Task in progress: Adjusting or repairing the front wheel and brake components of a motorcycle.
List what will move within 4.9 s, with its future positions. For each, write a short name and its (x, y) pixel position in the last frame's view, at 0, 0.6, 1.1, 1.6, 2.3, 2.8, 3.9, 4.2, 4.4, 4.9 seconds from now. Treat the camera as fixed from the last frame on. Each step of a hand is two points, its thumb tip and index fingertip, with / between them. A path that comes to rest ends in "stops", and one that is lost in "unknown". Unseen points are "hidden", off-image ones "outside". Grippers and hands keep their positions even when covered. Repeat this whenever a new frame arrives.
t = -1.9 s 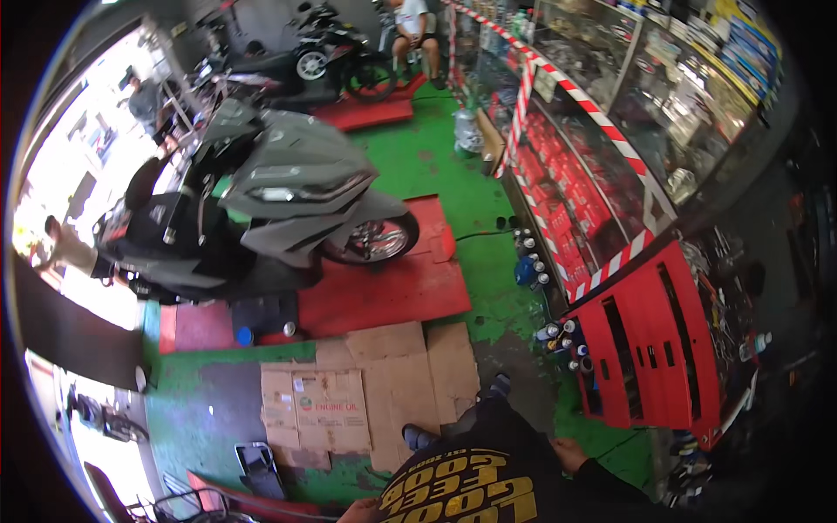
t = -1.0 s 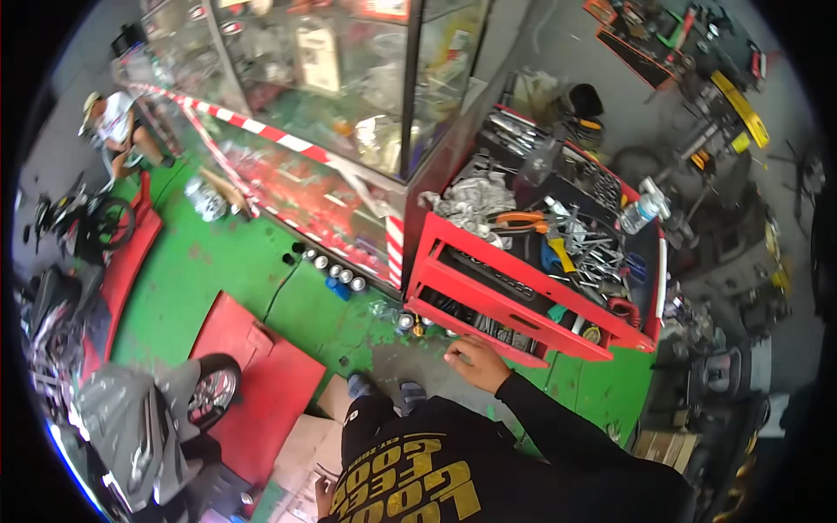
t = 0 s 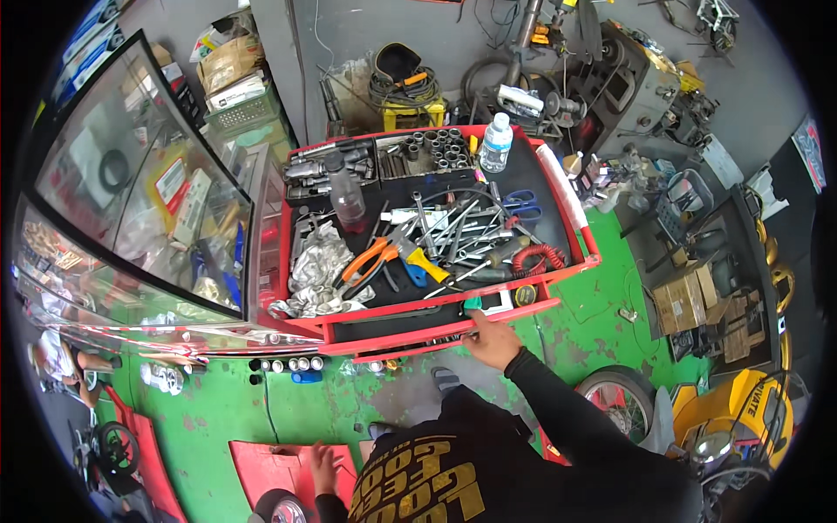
red tool cart drawer with socket set: (438, 320) (438, 350) (439, 355) (441, 352) (438, 350) (438, 338) (439, 330) (442, 329) (445, 320) (447, 309)
left hand: (329, 453)/(322, 442) (370, 398)/(371, 394) (375, 413)/(385, 411) (397, 421)/(377, 413) (391, 407)/(369, 398) (387, 391)/(369, 382) (368, 420)/(352, 413) (369, 414)/(356, 405) (376, 400)/(361, 390) (382, 401)/(362, 402)
right hand: (466, 335)/(470, 321) (488, 381)/(492, 374) (494, 396)/(493, 390) (516, 383)/(510, 363) (519, 367)/(509, 350) (516, 352)/(514, 336) (474, 361)/(477, 338) (486, 343)/(497, 327) (473, 334)/(484, 322) (411, 146)/(419, 141)

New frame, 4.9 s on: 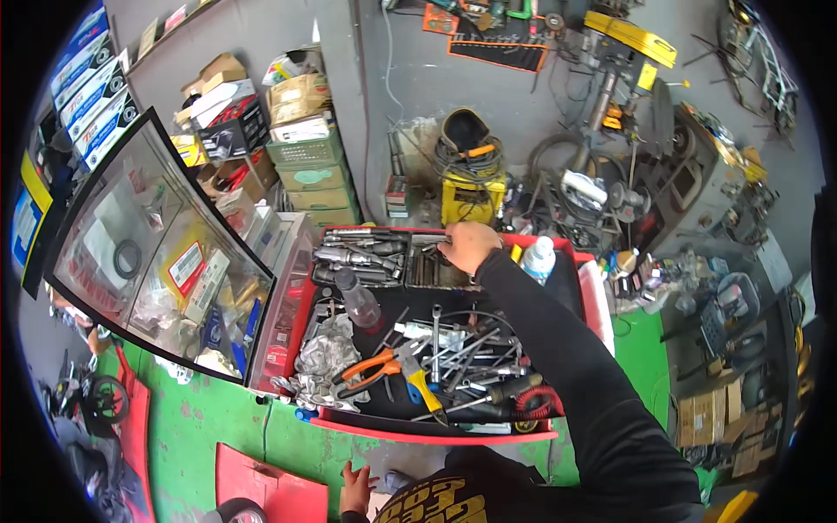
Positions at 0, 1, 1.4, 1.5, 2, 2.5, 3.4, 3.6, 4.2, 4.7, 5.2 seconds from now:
dark metal socket: hidden (461, 204) (484, 270) (478, 279) (475, 321) (479, 329) (350, 480) (354, 491) (355, 494) (336, 514) (345, 504)
left hand: (366, 469)/(349, 462) (374, 502)/(354, 502) (372, 512)/(357, 511) (368, 510)/(352, 510) (368, 503)/(343, 499) (362, 502)/(346, 500) (338, 474)/(349, 479) (337, 478)/(347, 481) (345, 479)/(348, 479) (326, 495)/(329, 496) (345, 490)/(350, 487)
right hand: (448, 247)/(459, 242) (473, 214)/(467, 195) (494, 285)/(489, 254) (488, 297)/(480, 268) (489, 327)/(483, 325) (493, 335)/(492, 336) (478, 340)/(474, 328) (508, 310)/(507, 307) (472, 480)/(471, 472) (471, 453)/(473, 435) (483, 451)/(489, 446)

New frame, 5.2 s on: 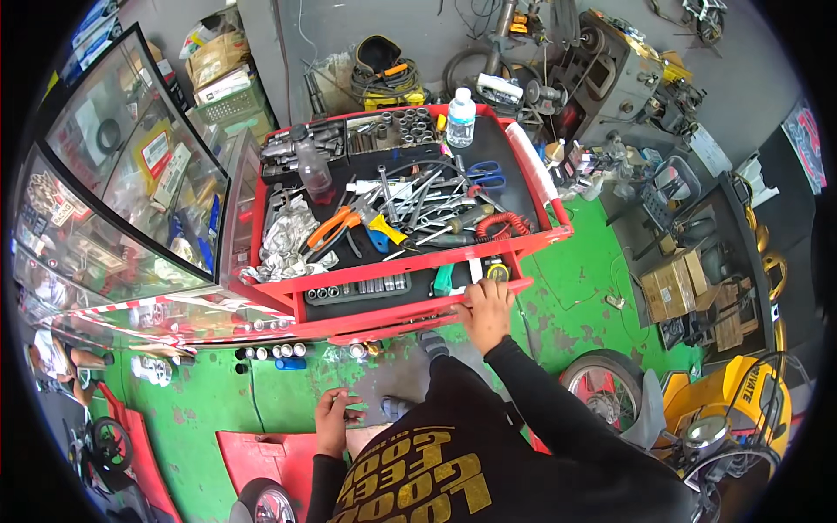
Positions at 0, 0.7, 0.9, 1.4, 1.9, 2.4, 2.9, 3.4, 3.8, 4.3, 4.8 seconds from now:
red tool cart drawer with socket set: (408, 295) (402, 274) (402, 274) (404, 278) (413, 275) (412, 287) (418, 307) stops
dark metal socket: (348, 413) (344, 446) (343, 445) (341, 442) (352, 427) (363, 411) (374, 396) (367, 399) (361, 409) (354, 425) (365, 395)
offset ring wrench: hidden hidden hidden hidden hidden hidden (501, 275) (501, 275) (501, 275) (508, 278) (523, 333)
left hand: (343, 395)/(346, 392) (333, 429)/(336, 427) (332, 447)/(336, 445) (331, 426)/(335, 424) (408, 337)/(412, 333) (383, 344)/(387, 340) (371, 376)/(374, 376) (365, 379)/(369, 381) (358, 392)/(363, 391) (347, 410)/(353, 407) (389, 399)/(384, 374)
right hand: (464, 301)/(468, 292) (450, 281)/(415, 287) (451, 283)/(413, 284) (451, 283)/(417, 284) (447, 276)/(425, 293) (437, 272)/(424, 288) (457, 338)/(446, 351) (479, 333)/(488, 352) (517, 289)/(520, 283) (521, 291)/(524, 286) (520, 324)/(526, 326)

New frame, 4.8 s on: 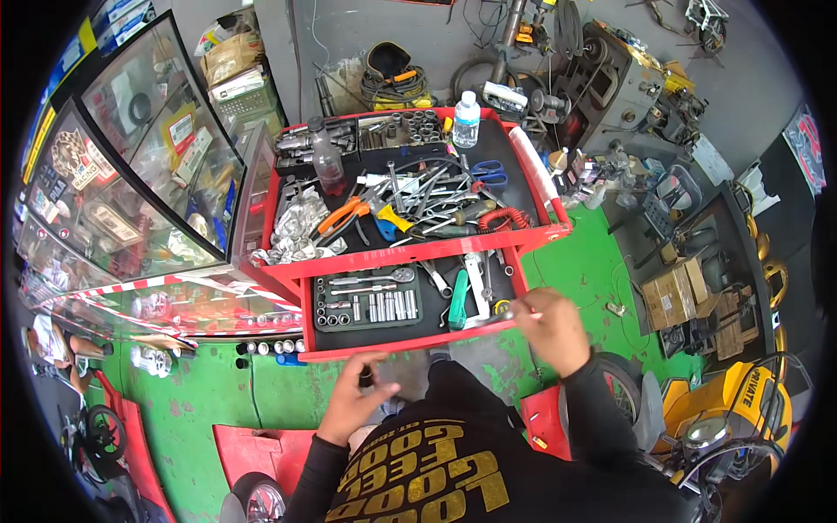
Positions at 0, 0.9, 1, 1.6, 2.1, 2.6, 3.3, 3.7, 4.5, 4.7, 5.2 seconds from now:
red tool cart drawer with socket set: (412, 301) (414, 302) (413, 301) (414, 299) (415, 300) (415, 286) (415, 280) (408, 278) stops
dark metal socket: (366, 378) hidden hidden hidden hidden hidden hidden hidden hidden hidden (339, 334)
offset ring wrench: (521, 315) (329, 430) (326, 435) (313, 457) (315, 449) (313, 453) (329, 448) (338, 416) (340, 407) (323, 371) (329, 334)
L-shaped socket wrench: hidden hidden hidden hidden hidden hidden hidden hidden (491, 187) (463, 203) (365, 323)
left hand: (390, 382)/(386, 357) (337, 433)/(344, 434) (333, 439)/(340, 440) (320, 461)/(325, 461) (324, 454)/(329, 453) (326, 459)/(328, 458) (340, 450)/(344, 447) (348, 424)/(352, 418) (356, 417)/(362, 409) (342, 379)/(346, 369) (361, 328)/(370, 320)
right hand: (518, 309)/(524, 312) (445, 345)/(433, 352) (446, 344)/(431, 349) (448, 339)/(432, 346) (446, 341)/(434, 348) (439, 318)/(425, 322) (424, 298)/(417, 307) (438, 221)/(449, 232) (493, 195)/(483, 177) (476, 244)/(460, 201) (409, 335)/(380, 315)

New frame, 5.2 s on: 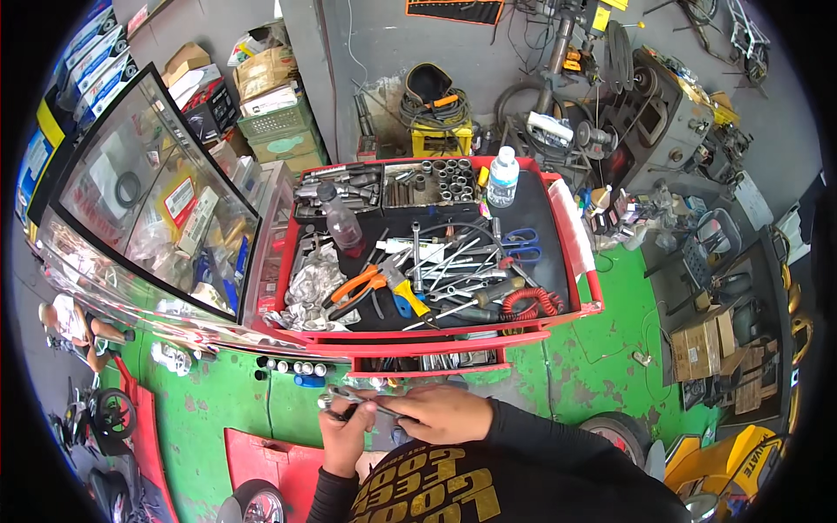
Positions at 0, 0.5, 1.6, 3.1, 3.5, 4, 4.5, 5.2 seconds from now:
dark metal socket: (343, 411) (336, 436) (354, 430) (306, 436) (303, 442) (317, 439) (331, 433) (349, 424)
offset ring wrench: (332, 411) (301, 429) (315, 423) (269, 428) (261, 438) (273, 428) (332, 393) (306, 419)
L-shaped socket wrench: (369, 404) (337, 425) (351, 419) (324, 432) (299, 427) (320, 422) (333, 398) (316, 407)
left hand: (365, 407)/(375, 400) (313, 415)/(327, 418) (324, 415)/(341, 416) (276, 414)/(291, 414) (269, 423)/(289, 422) (284, 418)/(306, 418) (351, 400)/(363, 400) (322, 406)/(332, 404)
right hand: (410, 421)/(384, 399) (490, 294)/(484, 280) (471, 258)/(465, 251) (377, 431)/(345, 420) (375, 434)/(343, 415) (364, 432)/(357, 409) (377, 409)/(372, 393) (362, 394)/(363, 383)

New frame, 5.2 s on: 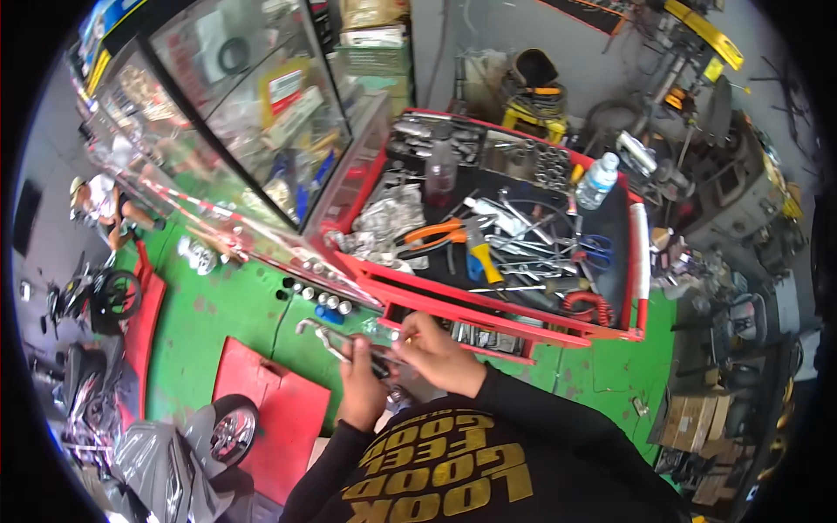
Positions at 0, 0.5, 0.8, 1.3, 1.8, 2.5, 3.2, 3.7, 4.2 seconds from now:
dark metal socket: (379, 369) (329, 369) (331, 373) (338, 363) (339, 365) (369, 359) (377, 362) (379, 358) (381, 354)
offset ring wrench: (336, 350) (287, 360) (295, 359) (329, 356) (330, 356) (362, 351) (370, 356) (370, 352) (373, 350)
L-shaped socket wrench: (353, 341) (315, 353) (323, 361) (347, 362) (350, 362) (381, 356) (389, 360) (390, 357) (393, 353)
left hand: (359, 342)/(368, 343) (309, 345)/(318, 349) (319, 348)/(322, 355) (356, 365)/(355, 368) (359, 364)/(359, 369) (392, 359)/(390, 368) (398, 363)/(398, 372) (400, 359)/(398, 368) (402, 357)/(402, 365)
right hand: (408, 342)/(410, 332) (469, 361)/(467, 342) (533, 343)/(532, 331) (596, 309)/(595, 306) (588, 299)/(590, 295) (581, 306)/(582, 302) stops

